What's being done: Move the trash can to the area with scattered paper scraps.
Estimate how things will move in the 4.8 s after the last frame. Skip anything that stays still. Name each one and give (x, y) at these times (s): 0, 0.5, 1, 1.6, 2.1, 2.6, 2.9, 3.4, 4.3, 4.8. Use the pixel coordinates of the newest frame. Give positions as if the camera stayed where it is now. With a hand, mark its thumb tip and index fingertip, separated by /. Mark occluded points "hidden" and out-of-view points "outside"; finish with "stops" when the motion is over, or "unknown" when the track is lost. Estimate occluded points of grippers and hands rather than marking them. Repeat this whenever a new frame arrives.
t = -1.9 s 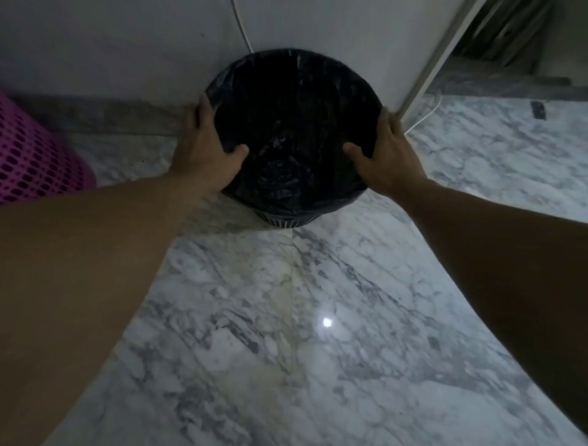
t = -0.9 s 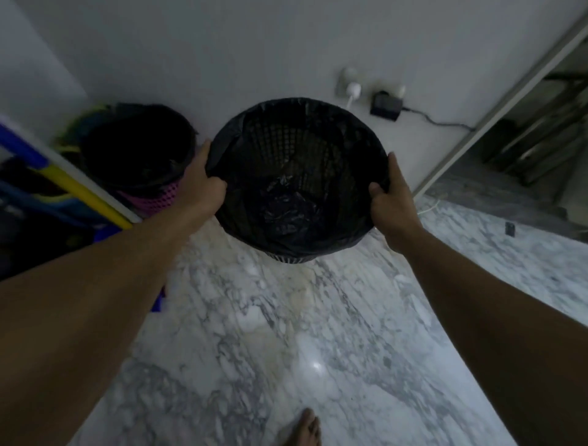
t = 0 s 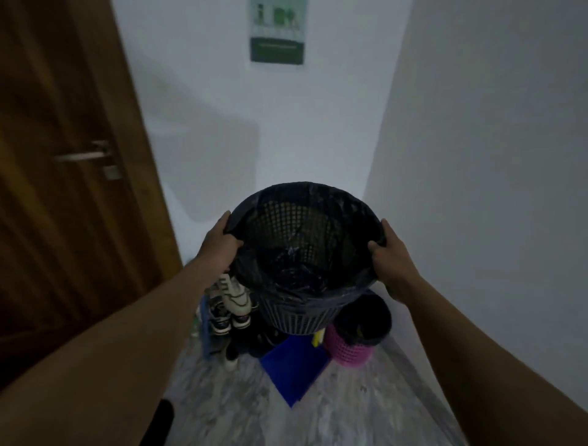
black mesh trash can with liner: (305, 256) (32, 316) hidden hidden hidden hidden hidden hidden hidden hidden
left hand: (237, 243)/(229, 210) outside unknown
right hand: (370, 247)/(366, 226) (114, 244)/(119, 212) unknown

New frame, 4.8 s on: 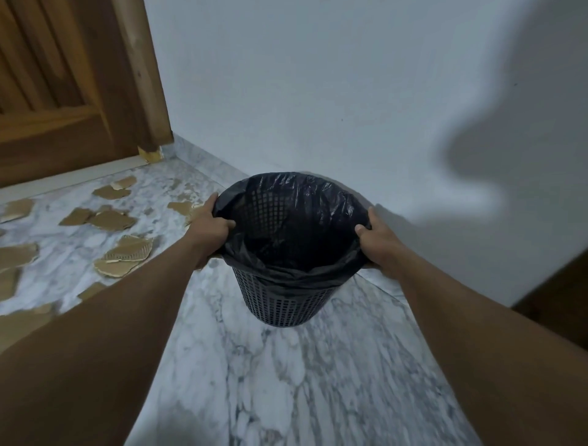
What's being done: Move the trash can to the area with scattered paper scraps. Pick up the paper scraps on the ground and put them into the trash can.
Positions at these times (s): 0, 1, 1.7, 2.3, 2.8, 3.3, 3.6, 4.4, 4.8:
large bunch of cardboard scraps: hidden outside outside outside outside outside outside (9, 285) (245, 161)
left hand: (229, 223)/(218, 194) outside outside outside outside outside outside outside (233, 163)/(196, 117)
right hand: (355, 224)/(369, 205) (80, 330)/(110, 275) outside/(22, 364) outside outside outside outside outside/(36, 236) (259, 169)/(277, 128)

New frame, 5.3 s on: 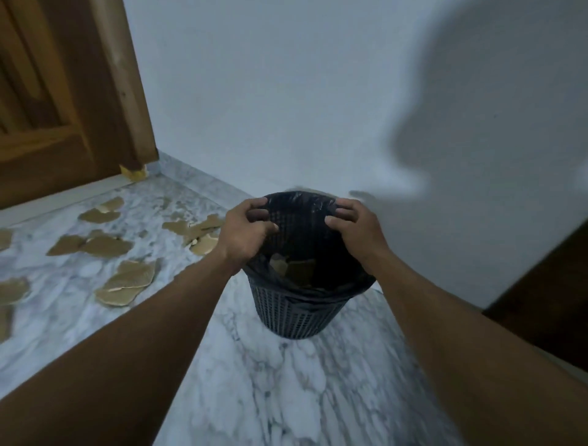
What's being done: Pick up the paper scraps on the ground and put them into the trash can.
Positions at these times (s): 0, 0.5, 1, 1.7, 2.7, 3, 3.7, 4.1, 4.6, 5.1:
handful of corrugated cardboard scraps: (119, 271) (119, 271) (119, 271) (118, 262) (106, 232) (108, 235) (76, 270) (77, 271) (65, 307) (64, 340)
handful of small cardboard scraps: (197, 234) (197, 234) (197, 234) (194, 226) (176, 224) (176, 225) (144, 264) (147, 264) (139, 279) (140, 288)
left hand: (274, 229)/(269, 208) (120, 271)/(116, 259) (122, 302)/(102, 283) (147, 251)/(124, 213) (128, 229)/(115, 199) (129, 227)/(116, 207) (96, 275)/(85, 232) (99, 267)/(93, 239) (87, 289)/(71, 264) (89, 312)/(57, 300)
right hand: (326, 220)/(334, 205) (199, 219)/(207, 196) (159, 279)/(184, 256) (171, 244)/(195, 219) (149, 235)/(164, 229) (148, 236)/(165, 229) (114, 283)/(128, 257) (112, 280)/(134, 263) (122, 294)/(132, 270) (117, 302)/(133, 271)

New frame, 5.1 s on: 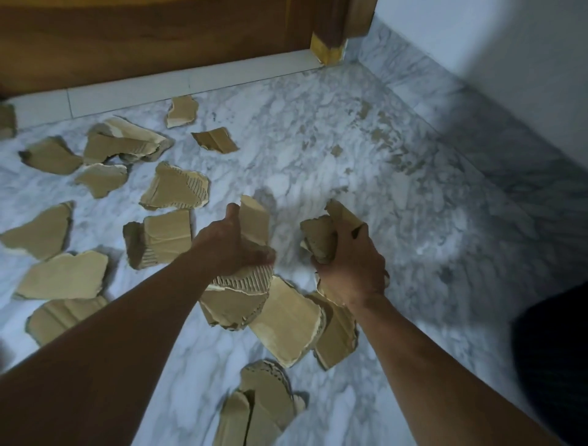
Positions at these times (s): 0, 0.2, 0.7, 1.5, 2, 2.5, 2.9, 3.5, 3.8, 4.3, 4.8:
handful of corrugated cardboard scraps: (241, 271) (236, 275) (338, 213) outside hidden hidden hidden hidden hidden hidden hidden
handful of small cardboard scraps: (333, 239) (335, 246) (561, 209) outside hidden hidden hidden hidden hidden hidden hidden
handful of brown cardboard scraps: (60, 276) (60, 276) (60, 276) (60, 276) (60, 276) (60, 276) (73, 274) (49, 274) (42, 270) (42, 290) (78, 324)
handful of tan cardboard scraps: hidden hidden (320, 342) (320, 342) (320, 342) (281, 322) (182, 249) (129, 214) (128, 214) (134, 238) (239, 251)
left hand: (276, 255)/(241, 221) (269, 256)/(239, 219) (416, 154)/(340, 70) outside (385, 380)/(334, 293) (234, 371)/(188, 312) (126, 297)/(50, 229) (88, 299)/(16, 232) (69, 288)/(27, 235) (68, 314)/(17, 272) (99, 330)/(84, 308)
right hand: (309, 255)/(334, 215) (319, 252)/(335, 219) (550, 198)/(563, 164) outside outside (265, 335)/(300, 259) (167, 267)/(193, 198) (114, 237)/(141, 164) (124, 237)/(147, 180) (134, 245)/(153, 204) (256, 249)/(268, 168)

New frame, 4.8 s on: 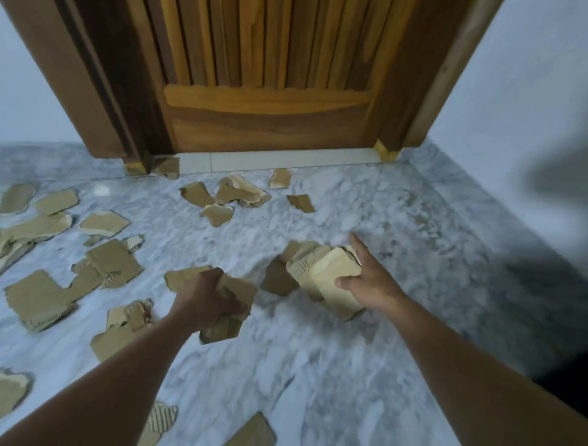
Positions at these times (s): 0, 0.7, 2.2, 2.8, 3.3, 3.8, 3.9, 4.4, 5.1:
black mesh trash can with liner: (566, 382) (566, 382) (388, 275) (394, 271) stops
handful of brown cardboard scraps: (219, 302) outside hidden hidden hidden hidden hidden hidden hidden
handful of tan cardboard scraps: (329, 276) outside hidden hidden hidden hidden hidden hidden hidden
left hand: (244, 304)/(228, 292) outside (369, 283)/(349, 230) (264, 370)/(249, 333) outside outside outside outside outside
right hand: (335, 278)/(349, 232) outside (524, 308)/(556, 284) (352, 392)/(361, 332) outside outside outside outside outside

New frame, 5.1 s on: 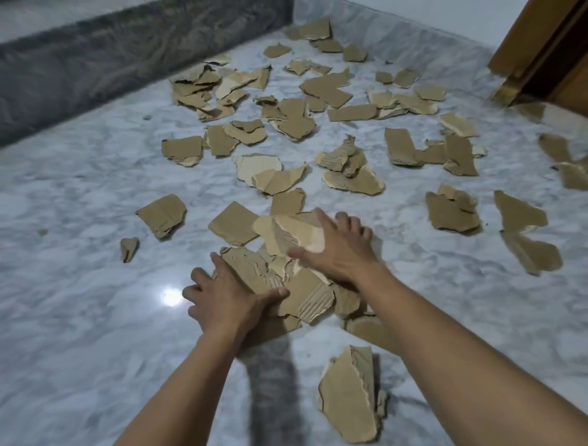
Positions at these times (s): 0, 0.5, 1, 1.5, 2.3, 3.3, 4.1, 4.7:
large bunch of brown and cream cardboard scraps: (285, 271) (287, 303) (456, 278) hidden hidden hidden hidden hidden
small pile of cardboard scraps: hidden hidden hidden hidden (493, 409) (409, 260) (290, 223) (278, 235)
small pile of brown cardboard scraps: outside outside outside outside outside outside (388, 192) (343, 212)
left hand: (290, 289)/(217, 254) (287, 308)/(248, 262) (424, 230)/(396, 188) unknown
right hand: (289, 246)/(321, 205) (286, 267)/(313, 248) (448, 208)/(481, 176) unknown

